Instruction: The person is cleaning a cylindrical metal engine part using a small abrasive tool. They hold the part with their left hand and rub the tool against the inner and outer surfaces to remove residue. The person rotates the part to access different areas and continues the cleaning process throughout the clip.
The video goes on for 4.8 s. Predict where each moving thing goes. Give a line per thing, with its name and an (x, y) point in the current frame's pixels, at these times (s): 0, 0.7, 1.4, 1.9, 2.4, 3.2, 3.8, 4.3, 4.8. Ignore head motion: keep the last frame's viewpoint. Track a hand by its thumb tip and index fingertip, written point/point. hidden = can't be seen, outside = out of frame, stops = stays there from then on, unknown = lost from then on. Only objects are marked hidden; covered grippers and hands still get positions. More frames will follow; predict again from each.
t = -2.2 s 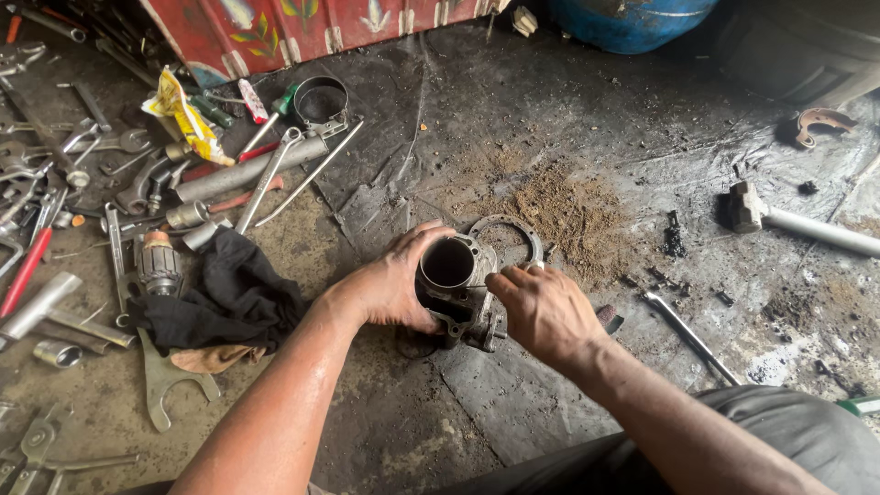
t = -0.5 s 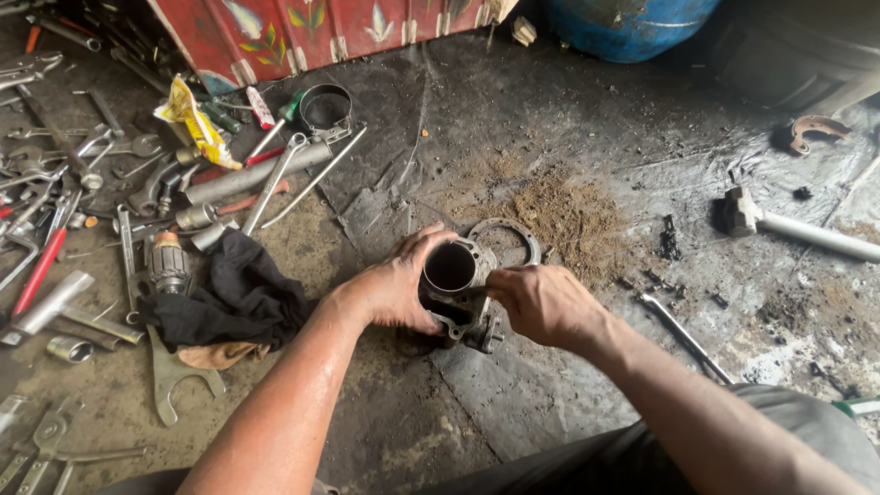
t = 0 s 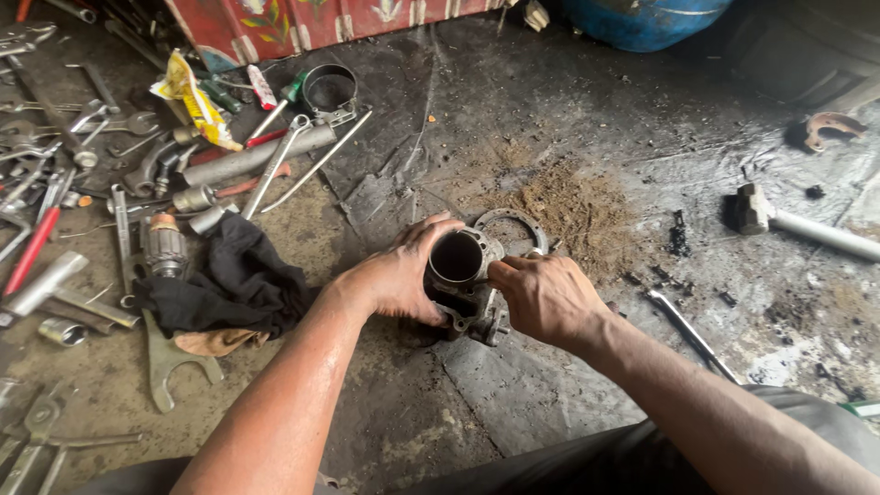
metal engine cylinder block: (462, 279) (464, 280) (462, 278) (466, 278) (465, 279) (466, 284) (482, 279) (465, 257) (464, 260)
small flat abrasive scraper: (483, 282) (501, 277) (493, 278) (487, 278) (490, 281) (529, 267) (517, 271) (490, 249) (484, 247)
left hand: (440, 332)/(457, 219) (443, 328)/(459, 219) (440, 326)/(449, 213) (443, 329)/(453, 214) (446, 326)/(459, 216) (438, 324)/(465, 224) (480, 322)/(464, 230) (470, 299)/(439, 213) (472, 304)/(452, 213)
right hand: (501, 274)/(502, 282) (514, 276)/(513, 282) (515, 284)/(505, 283) (506, 276)/(505, 284) (500, 283)/(504, 293) (540, 272)/(535, 277) (522, 269)/(524, 272) (499, 244)/(505, 253) (489, 242)/(503, 258)

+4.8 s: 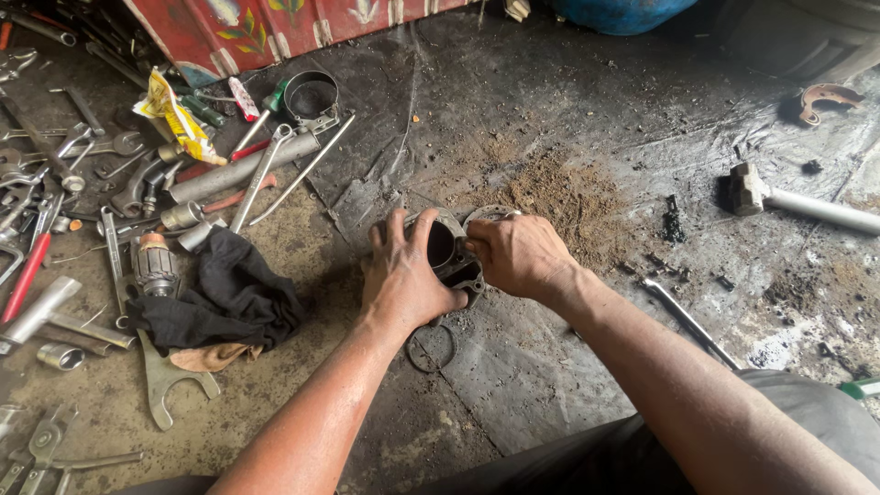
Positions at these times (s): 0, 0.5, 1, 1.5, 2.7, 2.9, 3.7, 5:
small flat abrasive scraper: (466, 243) (464, 242) hidden hidden hidden hidden (492, 213) (459, 234)
left hand: (459, 301)/(432, 211) (461, 304)/(435, 209) (458, 302)/(452, 229) (457, 301)/(453, 226) (463, 296)/(442, 204) (465, 298)/(444, 205) (438, 294)/(444, 219) (438, 297)/(436, 214)
right hand: (471, 239)/(487, 253) (475, 239)/(483, 247) (472, 241)/(477, 243) (474, 240)/(477, 248) (478, 240)/(455, 241) (469, 241)/(451, 244) (490, 221)/(490, 209) (476, 238)/(467, 236)

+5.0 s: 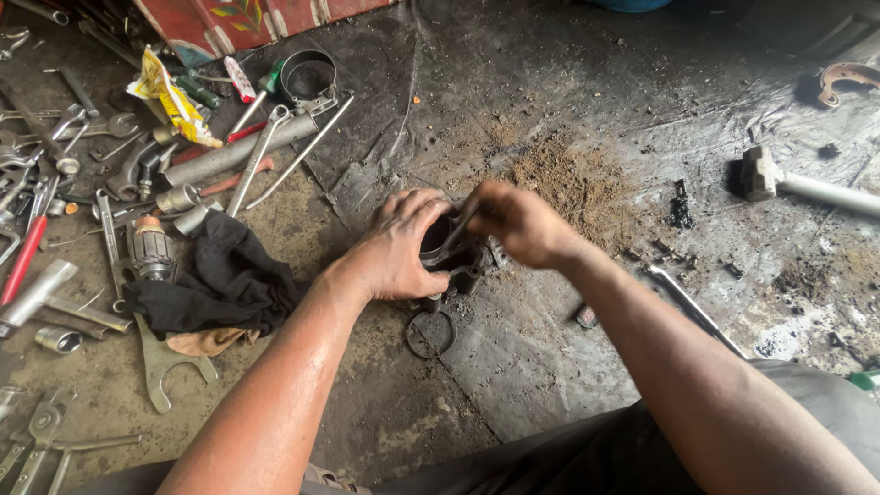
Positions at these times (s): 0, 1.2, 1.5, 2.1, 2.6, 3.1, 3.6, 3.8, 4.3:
metal engine cylinder block: (448, 252) (443, 249) (458, 254) (453, 261) (455, 263) (462, 258) (466, 264) (468, 261) (462, 256)
small flat abrasive scraper: (463, 223) (494, 222) (528, 225) (485, 250) stops
left hand: (441, 287)/(440, 201) (453, 265)/(411, 181) (472, 262)/(406, 192) (457, 282)/(442, 209) (460, 290)/(452, 210) (487, 278)/(469, 218) (464, 268)/(468, 229) (461, 261)/(468, 231) (481, 258)/(458, 214)
right hand: (481, 227)/(472, 225) (504, 227)/(517, 216) (534, 233)/(521, 225) (493, 255)/(494, 251) (489, 247)/(503, 245) (478, 246)/(501, 245) (476, 245)/(495, 238) (481, 245)/(497, 233) (482, 250)/(501, 254)

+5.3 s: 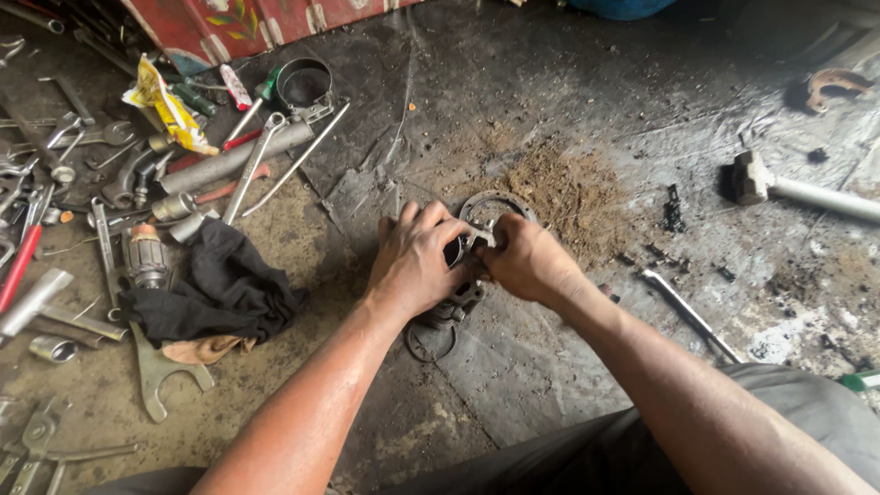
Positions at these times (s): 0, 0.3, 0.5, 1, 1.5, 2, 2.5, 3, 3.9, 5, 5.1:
metal engine cylinder block: (457, 267) (460, 267) (461, 267) (463, 267) (464, 266) (462, 264) (452, 266) (440, 266) (438, 267) (444, 268) (445, 269)
small flat abrasive scraper: (477, 247) (479, 242) (481, 242) (483, 240) (483, 234) (494, 232) (477, 233) (461, 236) (463, 233) (514, 233) (517, 258)
left hand: (486, 264)/(462, 234) (468, 264)/(464, 232) (467, 263)/(464, 229) (470, 262)/(465, 227) (468, 263)/(463, 227) (479, 283)/(454, 196) (459, 285)/(450, 220) (446, 296)/(431, 208) (435, 307)/(440, 215) (452, 295)/(438, 215) (457, 297)/(439, 211)
right hand: (483, 251)/(500, 249) (483, 246)/(505, 243) (487, 246)/(501, 239) (489, 244)/(505, 237) (484, 240)/(502, 248) (511, 234)/(505, 227) (488, 229)/(480, 225) (469, 234)/(458, 235) (493, 215)/(475, 226) (514, 236)/(507, 229) (519, 272)/(513, 259)

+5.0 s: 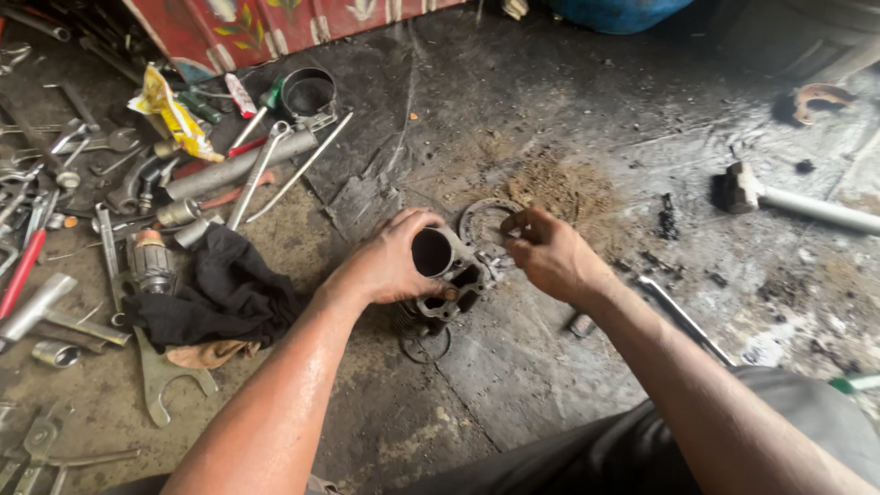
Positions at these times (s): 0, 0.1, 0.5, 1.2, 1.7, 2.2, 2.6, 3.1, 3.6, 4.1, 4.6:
small flat abrasive scraper: (510, 238) (513, 262) (474, 274) (468, 277) (465, 276) (467, 278) (464, 277) (465, 274) (462, 261) (486, 254) (463, 262)
left hand: (450, 298)/(437, 221) (455, 299)/(438, 217) (453, 306)/(443, 220) (457, 297)/(455, 244) (453, 290)/(454, 245) (453, 288)/(457, 242) (450, 290)/(455, 245) (456, 288)/(457, 244) (445, 284)/(454, 243) (447, 295)/(454, 230) (443, 290)/(449, 229)
right hand: (510, 241)/(503, 234) (515, 275)/(509, 263) (479, 288)/(490, 275) (473, 286)/(487, 278) (477, 284)/(479, 282) (474, 286)/(486, 279) (470, 287)/(481, 286) (475, 286)/(483, 285) (469, 275)/(476, 270) (484, 260)/(496, 261) (465, 277)/(476, 274)

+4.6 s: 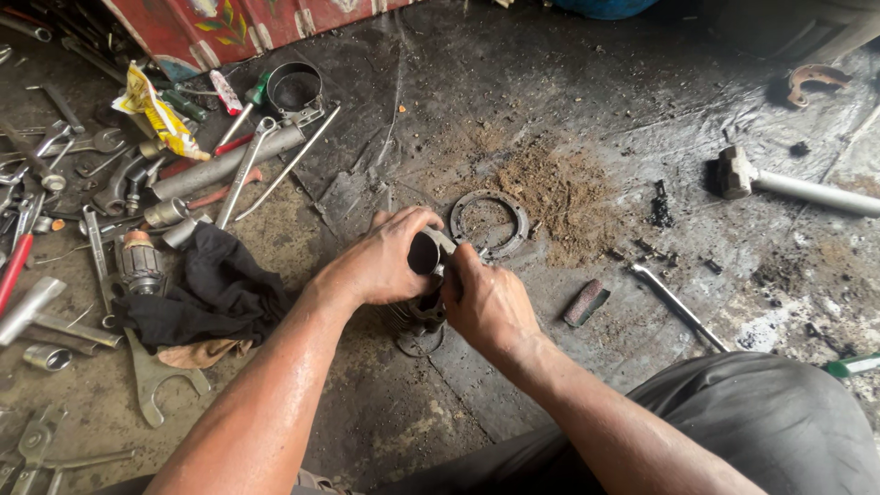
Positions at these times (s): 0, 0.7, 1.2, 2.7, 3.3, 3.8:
small flat abrasive scraper: (448, 258) (446, 257) (438, 255) (454, 241) (451, 242) (445, 241)
left hand: (430, 287)/(435, 225) (428, 297)/(431, 227) (420, 302)/(433, 220) (398, 286)/(429, 231) (404, 289)/(425, 204) (408, 287)/(424, 206)
right hand: (451, 274)/(463, 271) (453, 279)/(463, 276) (446, 272)/(457, 270) (460, 240)/(454, 193) (452, 235)/(453, 213) (450, 244)/(440, 213)

